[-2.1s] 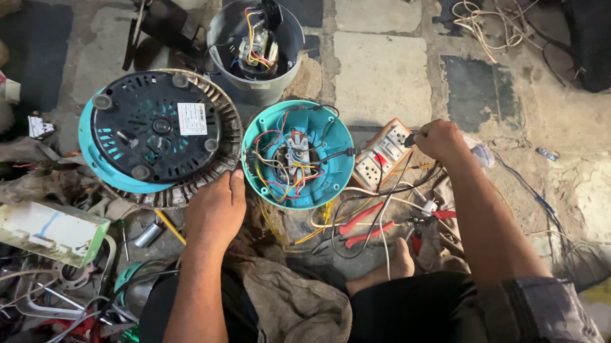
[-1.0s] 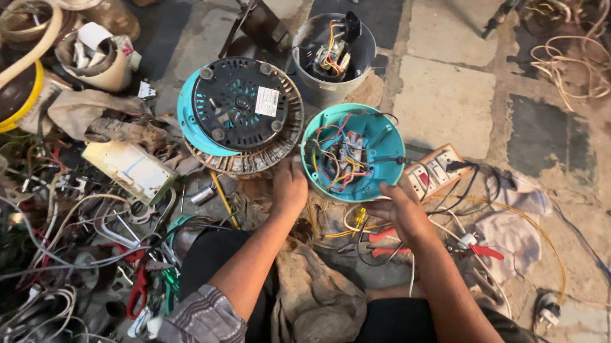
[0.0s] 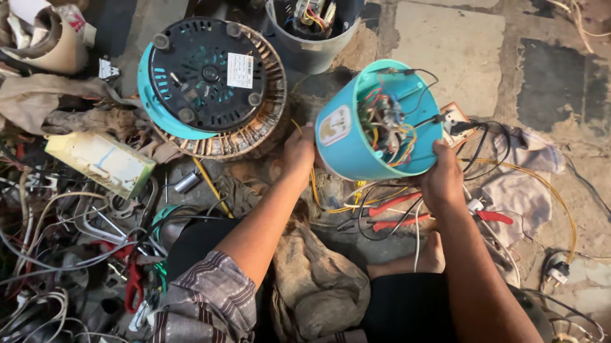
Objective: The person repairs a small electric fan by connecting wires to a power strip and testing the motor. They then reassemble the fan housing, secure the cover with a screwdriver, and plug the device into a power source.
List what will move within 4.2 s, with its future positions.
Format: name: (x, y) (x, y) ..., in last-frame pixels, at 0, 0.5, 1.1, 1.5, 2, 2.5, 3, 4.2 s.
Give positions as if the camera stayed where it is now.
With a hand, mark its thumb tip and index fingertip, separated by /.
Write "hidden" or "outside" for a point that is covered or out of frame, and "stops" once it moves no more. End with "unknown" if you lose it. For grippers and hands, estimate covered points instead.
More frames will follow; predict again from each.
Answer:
teal and white motor housing: (378, 122) (378, 120) (381, 111) (361, 112) stops
left hand: (309, 125)/(318, 126) (309, 133)/(280, 125) (305, 116)/(310, 110) (302, 113)/(316, 106) (298, 114)/(312, 109) (300, 114)/(314, 109) (300, 114)/(314, 109) (305, 107)/(321, 102)
right hand: (439, 142)/(419, 141) (436, 143)/(417, 140) (425, 146)/(414, 131) (401, 148)/(411, 124) (396, 148)/(412, 125) (399, 147)/(408, 128) (401, 147)/(409, 129) (473, 113)/(478, 113)

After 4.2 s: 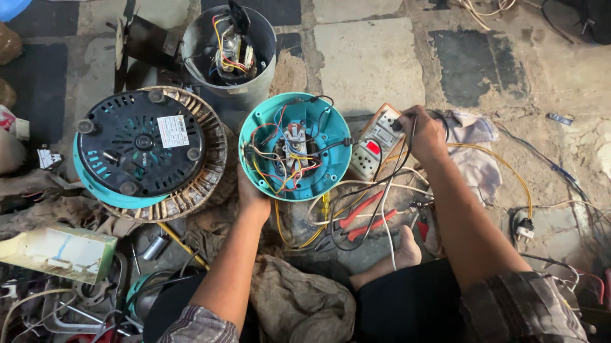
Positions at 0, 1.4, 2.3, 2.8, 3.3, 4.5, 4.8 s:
teal and white motor housing: (295, 147) (275, 151) stops
black power cord with plug: (399, 124) (334, 276) (337, 282) (336, 288) (336, 278) (469, 162) (431, 175)
beige extension reel: hidden outside outside outside (483, 183) (425, 168) (425, 168)
white plug adapter: hidden hidden hidden hidden (514, 174) (447, 143) (444, 149)
left hand: (247, 153)/(262, 143) (331, 290)/(341, 284) (330, 302)/(340, 302) (328, 306)/(341, 284) (331, 301)/(336, 281) (276, 239)/(275, 228) (300, 256)/(299, 242)
right hand: (403, 117)/(408, 115) outside outside outside (441, 195)/(449, 184) (454, 161)/(455, 160) (428, 159)/(455, 161)

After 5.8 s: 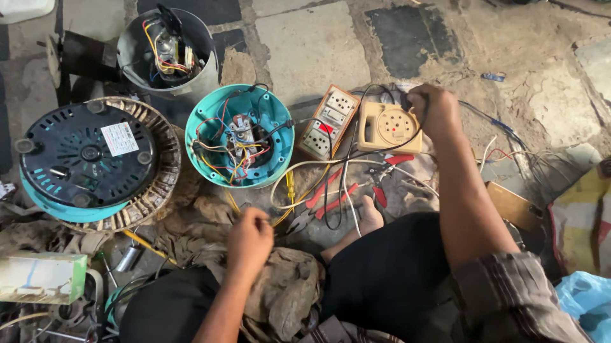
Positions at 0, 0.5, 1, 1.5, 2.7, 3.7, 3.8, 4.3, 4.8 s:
teal and white motor housing: (240, 136) (234, 137) (234, 138) (246, 115) stops
black power cord with plug: (423, 103) (397, 112) (393, 118) (391, 112) (395, 115) (340, 188) (316, 215) (297, 216) (289, 226)
left hand: (266, 221)/(261, 215) (277, 186)/(227, 175) (277, 186)/(227, 175) (284, 180)/(246, 163) (283, 182)/(248, 162) (261, 179)/(244, 165) (241, 177)/(237, 166) (252, 155)/(244, 142) (281, 254)/(284, 252)
right hand: (415, 98)/(414, 95) (408, 110)/(398, 106) (406, 120)/(393, 113) (403, 107)/(399, 102) (398, 118)/(401, 107) (347, 211)/(338, 195) (320, 229)/(314, 210) (304, 241)/(297, 233) (302, 226)/(291, 212)

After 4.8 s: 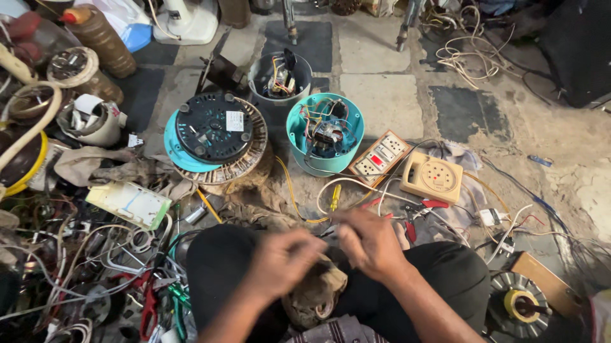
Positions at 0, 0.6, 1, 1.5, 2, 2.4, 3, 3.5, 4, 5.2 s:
teal and white motor housing: (325, 132) (325, 132) (325, 132) (322, 142) (306, 159) (314, 163) (341, 172) (342, 168) (345, 170) (346, 173)
black power cord with plug: (327, 233) (299, 227) (431, 178) (230, 201) stops
left hand: (317, 248)/(318, 250) (245, 248)/(238, 239) (298, 196)/(293, 183) (291, 148)/(283, 141) (292, 184)/(275, 175) (294, 195)/(293, 177) (310, 202)/(316, 194) (314, 201)/(320, 188) (316, 201)/(325, 186) (318, 204)/(325, 188)
right hand: (341, 230)/(335, 216) (421, 219)/(420, 213) (456, 208)/(450, 185) (350, 157)/(355, 148) (365, 158)/(367, 151) (376, 170)/(370, 169) (401, 156)/(370, 158) (392, 150)/(365, 154) (389, 151)/(363, 156) (385, 152)/(363, 155)

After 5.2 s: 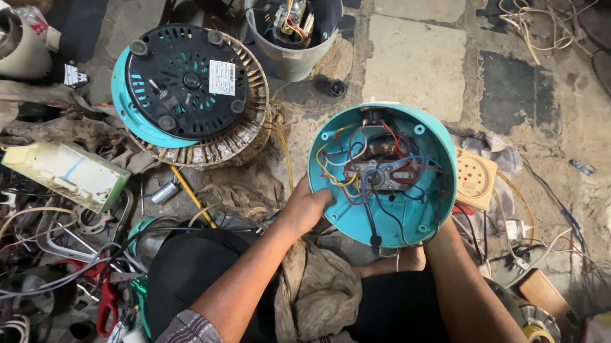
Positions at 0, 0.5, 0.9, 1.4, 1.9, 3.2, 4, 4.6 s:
teal and white motor housing: (382, 174) (380, 171) (365, 142) (365, 142) (384, 169) (373, 147) (310, 142) (334, 114)
left hand: (329, 196)/(340, 175) (328, 195)/(340, 175) (323, 179)/(333, 176) (324, 181)/(333, 178) (329, 199)/(337, 166) (336, 156)/(359, 146) (382, 159)/(369, 150) (378, 147)/(378, 139)
right hand: (422, 141)/(391, 136) (426, 140)/(396, 133) (421, 146)/(393, 135) (423, 146)/(389, 138) (428, 141)/(393, 132) (366, 173)/(412, 159) (383, 155)/(365, 146) (368, 150)/(358, 146)

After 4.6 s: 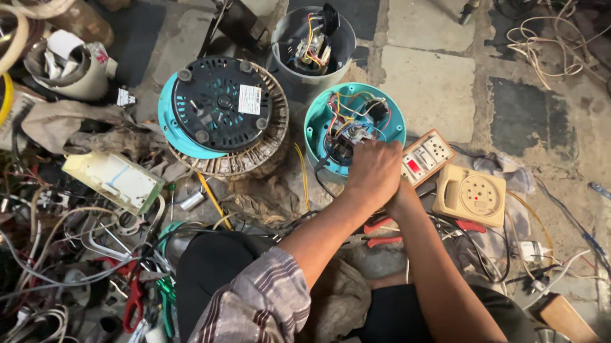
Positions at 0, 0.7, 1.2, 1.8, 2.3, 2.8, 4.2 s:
red-handled pliers: (376, 234) (376, 234) (376, 234) (376, 234) (376, 234) (376, 234) (399, 223)
left hand: (395, 159)/(395, 152) (351, 164)/(362, 154) (385, 168)/(368, 154) (385, 169)/(364, 148) (385, 170)/(364, 149) (388, 171)/(365, 152) (342, 143)/(327, 119)
right hand: (386, 165)/(377, 161) (360, 185)/(363, 176) (373, 122)/(374, 113) (367, 130)/(363, 119) (358, 131)/(369, 123) (357, 132)/(367, 117) (374, 243)/(367, 230)

